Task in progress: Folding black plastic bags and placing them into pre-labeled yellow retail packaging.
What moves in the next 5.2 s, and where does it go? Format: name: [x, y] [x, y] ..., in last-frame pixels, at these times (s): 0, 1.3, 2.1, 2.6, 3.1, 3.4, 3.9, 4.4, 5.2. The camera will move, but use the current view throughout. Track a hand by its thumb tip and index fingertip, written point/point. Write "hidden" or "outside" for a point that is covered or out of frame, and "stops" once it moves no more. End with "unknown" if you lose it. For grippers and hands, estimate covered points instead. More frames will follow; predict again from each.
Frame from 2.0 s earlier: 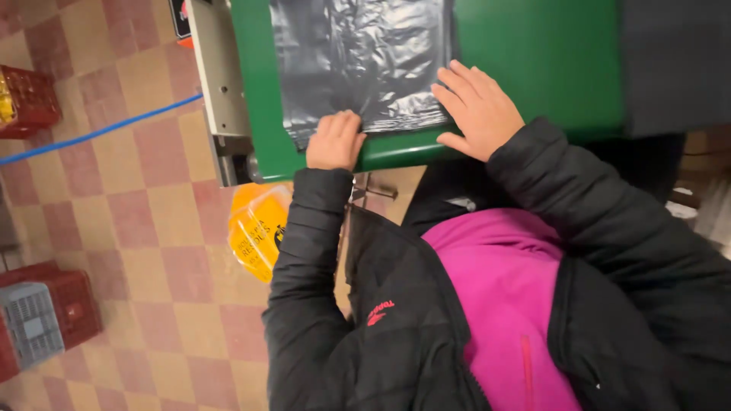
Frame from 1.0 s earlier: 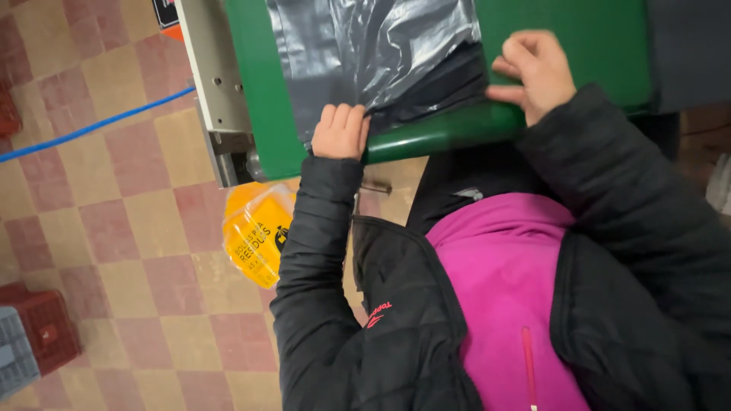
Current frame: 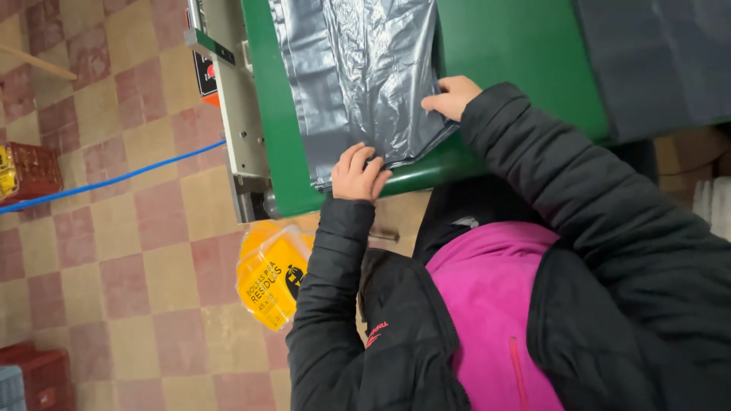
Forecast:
black plastic bag bundle: [363, 80] [415, 53] [412, 88] [411, 98] [447, 94] [451, 96] [430, 104] [432, 108] [407, 90]
black plastic bag bundle: [660, 63] [660, 63] [660, 63] [660, 63] [660, 63] [660, 63] [660, 63] [660, 63] outside
left hand: [387, 169]/[379, 155] [339, 65]/[330, 68] [326, 70]/[319, 61] [382, 169]/[366, 131] [414, 118]/[423, 123] [397, 97]/[383, 99] [233, 77]/[195, 61] [225, 77]/[190, 63] [615, 105]/[628, 97]
right hand: [425, 99]/[439, 97] outside [465, 108]/[459, 87] [434, 103]/[433, 65] [481, 126]/[472, 123] [505, 100]/[513, 83] [477, 103]/[488, 78] [495, 125]/[506, 102] [667, 144]/[685, 120]

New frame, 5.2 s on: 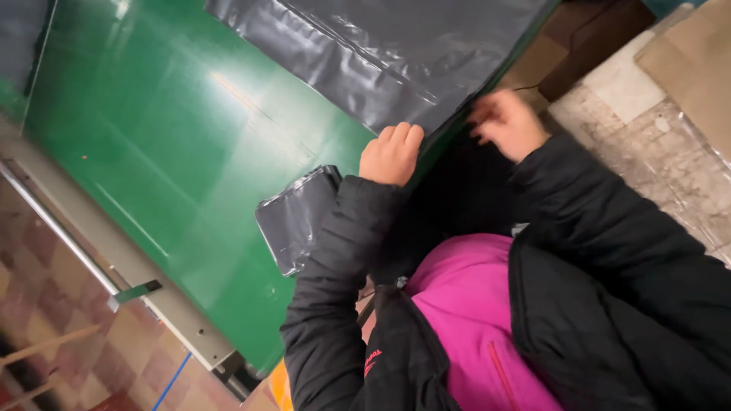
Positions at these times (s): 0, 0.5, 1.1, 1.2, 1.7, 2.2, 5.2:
black plastic bag bundle: [394, 46] [359, 57] [352, 61] [350, 64] [382, 78] [378, 62] [476, 89]
left hand: [413, 143]/[413, 136] [305, 101]/[298, 100] [302, 107]/[304, 110] [301, 106]/[304, 109] [303, 110]/[301, 112] [362, 154]/[345, 136] [354, 130]/[355, 124]

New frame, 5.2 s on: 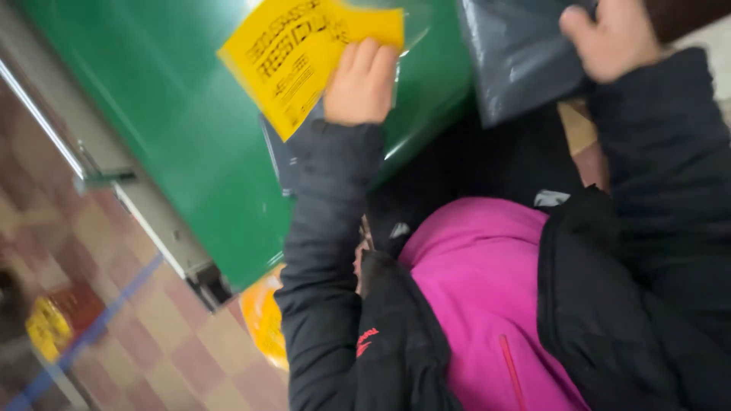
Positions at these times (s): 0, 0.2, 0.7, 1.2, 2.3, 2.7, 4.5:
black plastic bag bundle: [286, 154] [286, 154] [286, 154] [286, 154] [286, 154] [286, 154] [355, 180]
black plastic bag bundle: [528, 51] [574, 92] [535, 81] [489, 95] [455, 71] [510, 167] hidden
yellow printed retail sleeve: [303, 57] outside outside outside outside [475, 64] hidden
left hand: [383, 67]/[387, 61] [461, 32]/[450, 23] [447, 43]/[438, 32] [458, 28]/[457, 7] [401, 65]/[389, 62] [424, 151]/[416, 145] [349, 230]/[300, 228]
right hand: [587, 29]/outside [619, 85]/[615, 57] [577, 78]/[572, 46] [512, 84]/[523, 42] outside/[473, 3] [564, 102]/[540, 113] unknown

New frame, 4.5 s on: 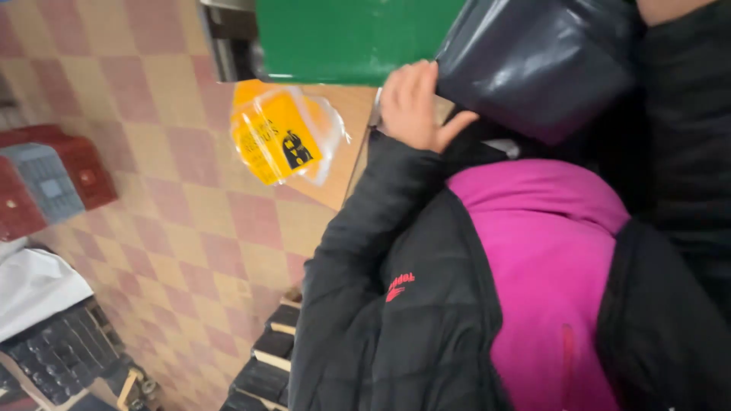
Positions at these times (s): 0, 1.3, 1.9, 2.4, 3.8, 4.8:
black plastic bag bundle: [537, 63] hidden hidden outside [608, 58] [618, 16]
yellow printed retail sleeve: [278, 137] [280, 135] [278, 131] [199, 28] outside outside
left hand: [466, 114]/[419, 64] [321, 125]/[309, 129] [315, 133]/[309, 137] [239, 51]/[242, 44] outside outside

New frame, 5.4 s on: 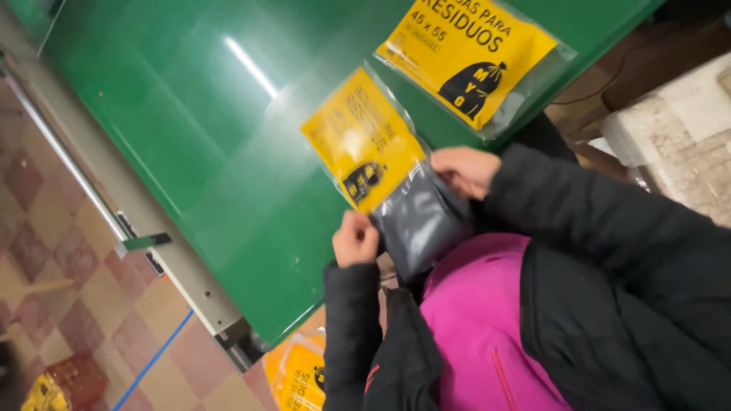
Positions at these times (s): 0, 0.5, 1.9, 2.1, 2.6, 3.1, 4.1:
black plastic bag bundle: [420, 219] [445, 250] hidden hidden hidden hidden hidden
yellow printed retail sleeve: [468, 55] [468, 55] hidden hidden hidden hidden outside
yellow printed retail sleeve: [363, 139] [413, 183] [451, 44] [454, 37] [447, 41] [539, 84] [709, 166]
left hand: [368, 224]/[365, 224] [385, 265]/[384, 264] [494, 34]/[470, 3] [511, 39]/outside [502, 40]/[477, 4] [626, 99]/[678, 40] outside
right hand: [435, 163]/[432, 169] [487, 203]/[485, 218] [558, 35]/[560, 39] [559, 32]/[567, 39] [553, 28]/[556, 11] outside outside

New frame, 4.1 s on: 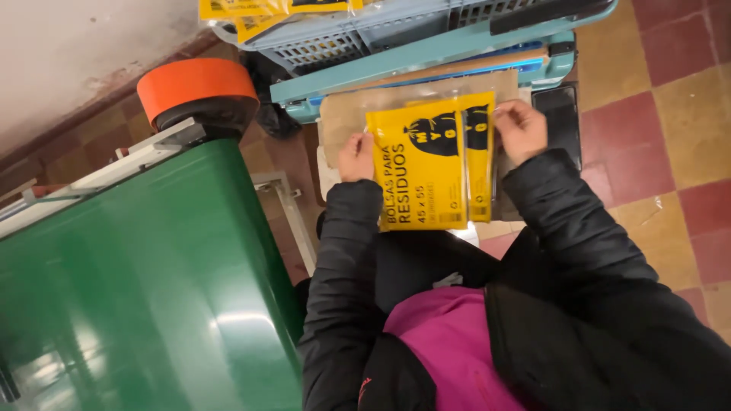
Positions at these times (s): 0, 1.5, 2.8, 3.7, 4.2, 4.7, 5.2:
yellow printed retail sleeve: [481, 154] [480, 129] [474, 133] stops
yellow printed retail sleeve: [418, 166] [373, 146] [368, 145] [368, 145] [368, 145] [370, 142] [376, 141]
teal heat sealer arm: [440, 51] [440, 51] [423, 66] hidden hidden [426, 54] [426, 59]
left hand: [368, 135]/[370, 138] [417, 135]/[391, 97] [462, 141]/[460, 102] [462, 181]/[467, 161] [458, 183]/[464, 167] [364, 156]/[334, 139] [337, 131]/[330, 136]
right hand: [494, 115]/[492, 115] [423, 151]/[423, 101] [491, 41]/[487, 41] unknown

